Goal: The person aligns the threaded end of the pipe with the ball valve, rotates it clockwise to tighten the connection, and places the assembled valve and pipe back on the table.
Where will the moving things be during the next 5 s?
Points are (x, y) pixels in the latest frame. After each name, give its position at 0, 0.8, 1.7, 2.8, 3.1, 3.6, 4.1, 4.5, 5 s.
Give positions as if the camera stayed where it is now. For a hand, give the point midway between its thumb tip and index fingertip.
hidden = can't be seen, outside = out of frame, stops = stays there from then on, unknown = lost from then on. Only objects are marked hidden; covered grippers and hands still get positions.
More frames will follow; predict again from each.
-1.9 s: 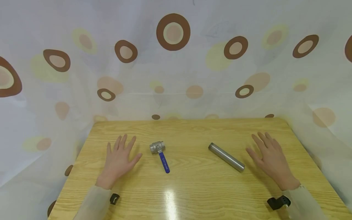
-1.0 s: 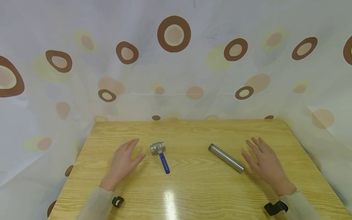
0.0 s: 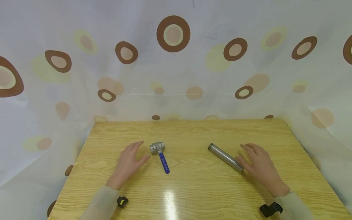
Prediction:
left hand: (152, 147) (156, 147) (157, 146) (162, 146) stops

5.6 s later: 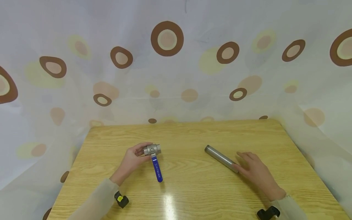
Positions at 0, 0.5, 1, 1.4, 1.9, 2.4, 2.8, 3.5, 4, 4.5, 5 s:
steel ball valve with blue handle: (153, 150) (153, 151) (154, 151) (154, 151) (155, 151) (155, 151) (156, 152) (155, 151) (156, 150) (161, 148) (163, 147)
threaded steel pipe: (222, 159) (222, 159) (223, 158) (224, 158) (224, 157) (223, 156) (223, 155) (222, 151) (220, 149) (216, 147) (214, 145)
left hand: (157, 148) (158, 149) (158, 149) (159, 150) (159, 149) (160, 149) (160, 149) (160, 149) (161, 148) (165, 146) (167, 145)
right hand: (237, 157) (234, 160) (232, 162) (232, 163) (233, 163) (234, 160) (233, 156) (234, 152) (233, 149) (231, 145) (229, 143)

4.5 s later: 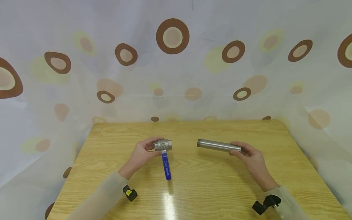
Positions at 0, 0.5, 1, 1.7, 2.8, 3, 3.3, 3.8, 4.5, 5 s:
steel ball valve with blue handle: (163, 146) (166, 146) (169, 145) (174, 146) stops
threaded steel pipe: (219, 146) (217, 145) (214, 144) (210, 144) (207, 147) stops
left hand: (168, 144) (170, 143) (173, 143) (178, 143) stops
right hand: (234, 145) (232, 143) (229, 142) (225, 142) (221, 144) (222, 144) (223, 145) stops

